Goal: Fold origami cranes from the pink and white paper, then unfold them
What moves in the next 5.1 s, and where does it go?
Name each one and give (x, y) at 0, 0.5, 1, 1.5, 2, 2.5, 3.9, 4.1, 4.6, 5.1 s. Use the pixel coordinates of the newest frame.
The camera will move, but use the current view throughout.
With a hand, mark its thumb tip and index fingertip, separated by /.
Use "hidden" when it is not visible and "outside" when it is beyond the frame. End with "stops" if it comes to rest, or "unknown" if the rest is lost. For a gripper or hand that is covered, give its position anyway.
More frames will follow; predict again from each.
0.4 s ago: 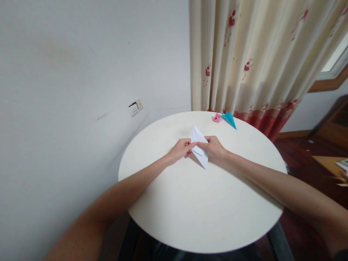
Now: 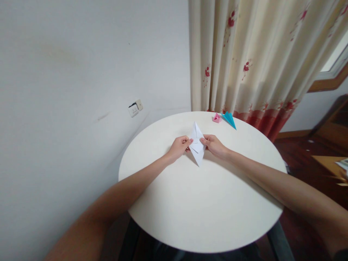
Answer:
white origami paper: (197, 144) (197, 145) (197, 143) (198, 144) (197, 143) (200, 144) (197, 156) stops
left hand: (195, 140)/(191, 145) (196, 144)/(191, 132) (190, 139)/(189, 129) (192, 139)/(189, 137) (189, 135)/(190, 138) (192, 144)/(190, 145) (190, 149)/(197, 150) (194, 150)/(199, 145) (198, 161)/(199, 146) (198, 170)/(199, 146)
right hand: (198, 139)/(195, 143) (201, 140)/(198, 131) (203, 138)/(202, 129) (204, 137)/(203, 129) (206, 136)/(204, 132) (206, 134)/(208, 134) (204, 149)/(198, 152) (200, 149)/(197, 146) (198, 159)/(196, 145) (197, 163)/(195, 143)

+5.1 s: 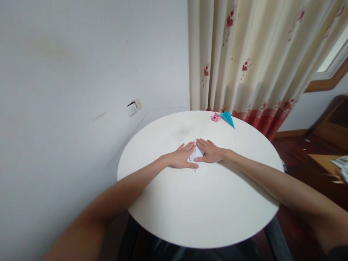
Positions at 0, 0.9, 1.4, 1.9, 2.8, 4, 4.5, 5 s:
left hand: (197, 169)/(198, 145) (193, 177)/(204, 161) (195, 149)/(198, 145) (193, 154)/(195, 149) (196, 159)/(193, 145) (196, 152)/(199, 152) (194, 154)/(195, 143) (193, 152)/(195, 148)
right hand: (195, 161)/(194, 142) (198, 150)/(192, 144) (201, 147)/(200, 142) unknown

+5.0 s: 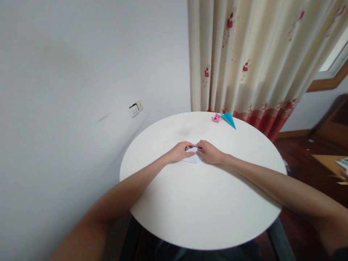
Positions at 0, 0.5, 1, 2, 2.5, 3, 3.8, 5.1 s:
white origami paper: (192, 156) (189, 145) (191, 142) (193, 143) (196, 144) (195, 145) (195, 146) (196, 143)
left hand: (195, 154)/(196, 149) (189, 140)/(187, 144) (191, 138)/(188, 138) (194, 144)/(191, 141) (198, 146)/(199, 143) (194, 142)/(191, 139) (194, 144)/(189, 139) (196, 143)/(194, 138)
right hand: (197, 152)/(197, 152) (203, 137)/(204, 131) (196, 143)/(197, 145) (198, 144)/(200, 150) (200, 138)/(201, 147) (201, 137)/(202, 136) (197, 141)/(199, 145) (197, 143)/(199, 141)

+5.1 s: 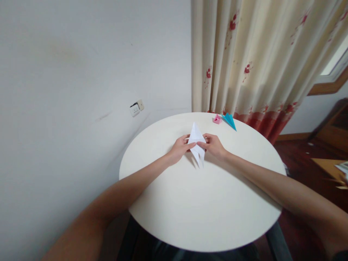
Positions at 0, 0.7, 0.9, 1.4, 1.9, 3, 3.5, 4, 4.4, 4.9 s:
white origami paper: (196, 144) (194, 144) (193, 144) (188, 140) (187, 138) (192, 143) (192, 148) (192, 160) (189, 156) (195, 147)
left hand: (197, 144)/(195, 138) (192, 137)/(193, 142) (195, 141)/(196, 143) (190, 137)/(190, 137) (188, 135)/(188, 135) (194, 140)/(194, 140) (179, 129)/(180, 130) (192, 151)/(190, 154) (191, 153)/(185, 155) (197, 143)/(197, 144)
right hand: (197, 143)/(199, 142) (196, 145)/(196, 147) (195, 147)/(197, 150) (196, 147)/(202, 154) (199, 139)/(196, 148) (196, 145)/(195, 149) (196, 152)/(197, 154) (195, 163)/(199, 164) (198, 157)/(199, 158) (198, 140)/(202, 148)

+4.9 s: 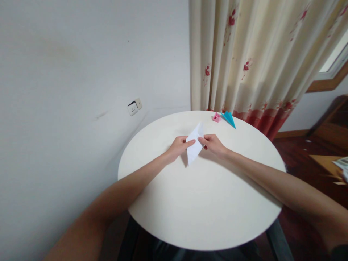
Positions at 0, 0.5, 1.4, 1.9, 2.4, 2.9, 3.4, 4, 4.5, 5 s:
white origami paper: (194, 145) (194, 153) (195, 155) (192, 146) (195, 144) (198, 141) (196, 141) (190, 152) (190, 154) (187, 152)
left hand: (196, 141)/(196, 143) (200, 147)/(198, 151) (201, 150)/(199, 154) (195, 139)/(196, 143) (197, 142)/(197, 146) (194, 139)/(195, 144) (191, 138)/(188, 134) (196, 141)/(195, 145) (198, 144)/(196, 148) (196, 141)/(194, 146)
right hand: (197, 139)/(201, 146) (199, 136)/(203, 144) (198, 139)/(199, 143) (198, 139)/(199, 146) (197, 140)/(201, 147) (200, 137)/(206, 144) (200, 139)/(201, 141) (199, 138)/(199, 134) (202, 135)/(199, 132) (201, 136)/(199, 139)

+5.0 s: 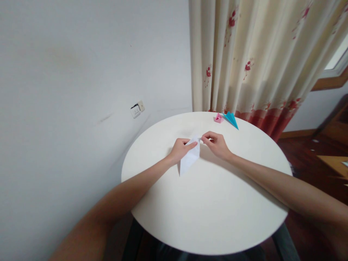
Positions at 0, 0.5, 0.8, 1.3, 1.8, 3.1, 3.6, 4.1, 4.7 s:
white origami paper: (190, 154) (190, 156) (190, 156) (189, 151) (197, 142) (197, 141) (198, 142) (197, 140) (199, 147)
left hand: (198, 143)/(196, 148) (199, 145)/(197, 149) (199, 144)/(198, 148) (196, 140)/(195, 143) (192, 139)/(191, 132) (193, 137)/(194, 139) (192, 139)/(193, 137) (196, 142)/(196, 136) (197, 142)/(197, 142)
right hand: (203, 138)/(202, 141) (200, 140)/(201, 144) (202, 136)/(200, 143) (198, 142)/(198, 148) (202, 139)/(204, 138) (205, 136)/(203, 140) (204, 138)/(203, 136) (202, 141)/(199, 135) (202, 140)/(201, 141)

